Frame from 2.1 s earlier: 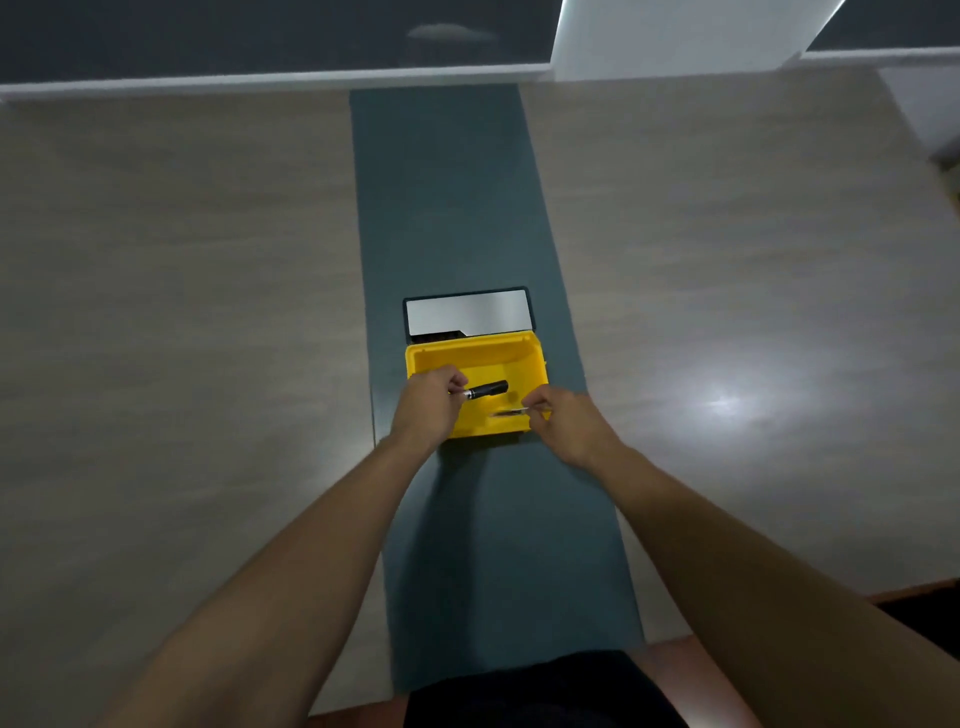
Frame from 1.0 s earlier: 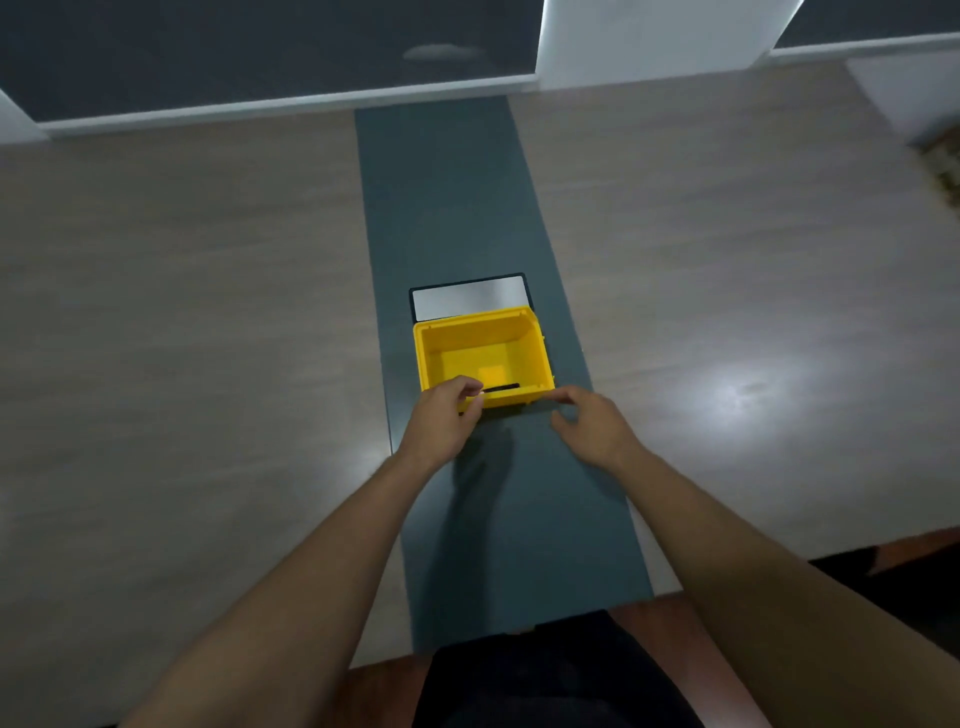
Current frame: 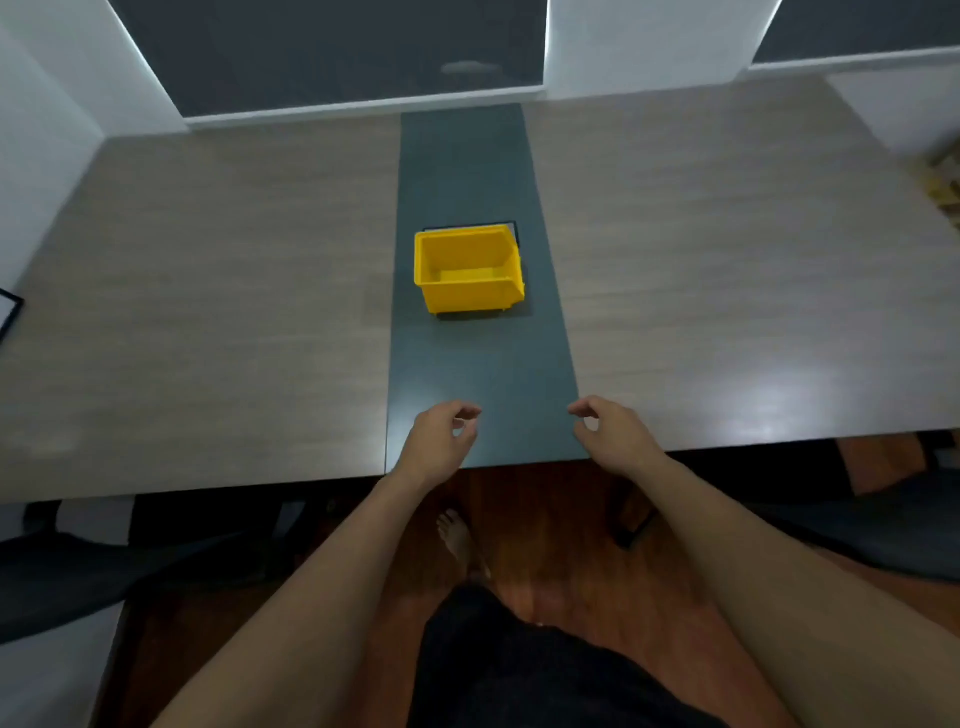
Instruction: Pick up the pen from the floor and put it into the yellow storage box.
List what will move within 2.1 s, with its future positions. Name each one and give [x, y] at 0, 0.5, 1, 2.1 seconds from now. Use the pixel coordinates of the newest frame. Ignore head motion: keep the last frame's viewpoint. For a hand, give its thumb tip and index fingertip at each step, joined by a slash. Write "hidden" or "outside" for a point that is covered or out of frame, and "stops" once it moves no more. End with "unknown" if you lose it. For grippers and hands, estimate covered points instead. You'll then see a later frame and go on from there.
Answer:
left hand: [472, 422]/[475, 412] [564, 486]/[571, 478] [660, 633]/[670, 622] outside
right hand: [577, 427]/[574, 412] [678, 530]/[672, 515] outside outside

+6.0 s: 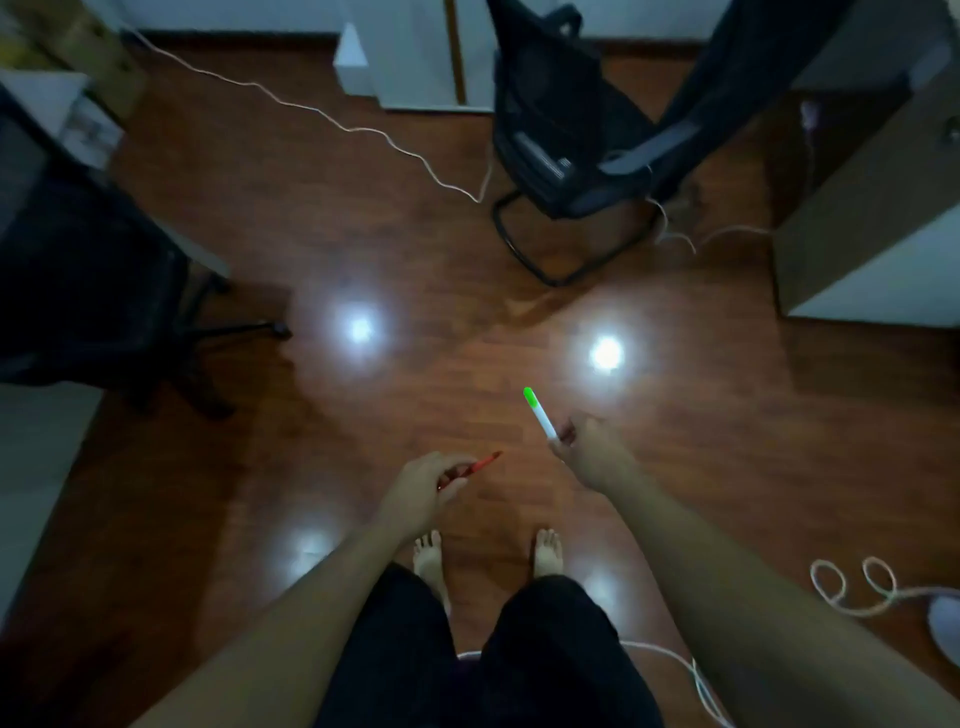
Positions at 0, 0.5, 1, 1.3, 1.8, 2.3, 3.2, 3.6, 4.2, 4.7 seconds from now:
red pen: hidden hidden [13, 649] outside outside outside outside outside outside outside
white pen with green cap: [542, 416] [331, 478] [51, 560] outside outside outside outside outside outside outside

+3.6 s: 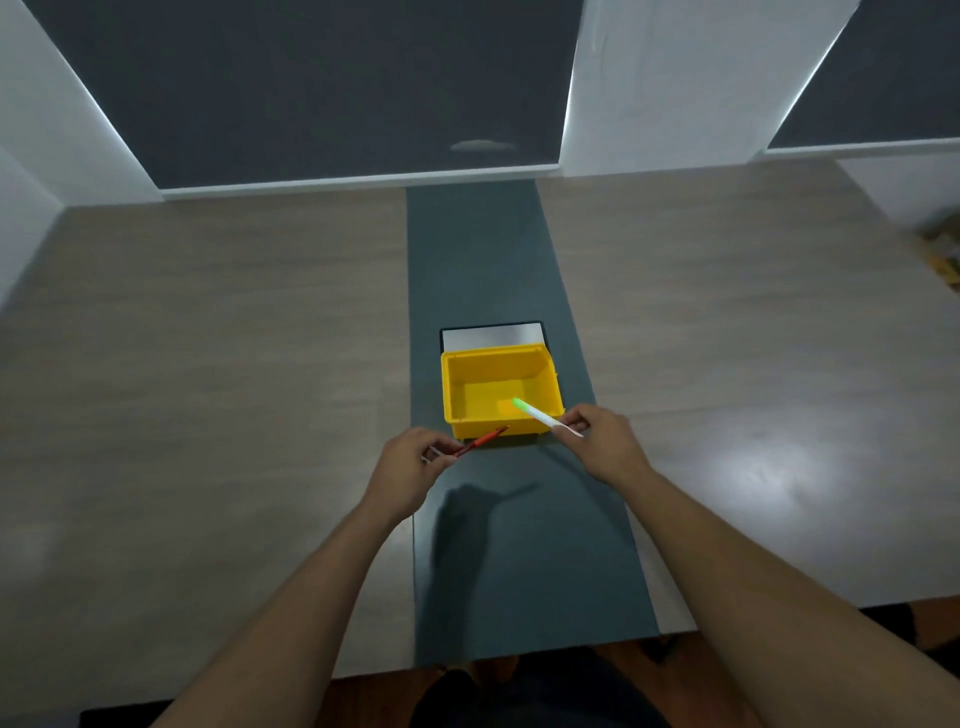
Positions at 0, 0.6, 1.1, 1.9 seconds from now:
red pen: [474, 443] [499, 391] [510, 399] [499, 401]
white pen with green cap: [545, 417] [531, 382] [512, 384] [508, 392]
left hand: [454, 458]/[459, 451] [482, 400]/[489, 396] [492, 402]/[499, 396] [458, 429]/[462, 417]
right hand: [556, 430]/[561, 431] [546, 390]/[540, 392] [537, 389]/[530, 382] [568, 413]/[571, 408]

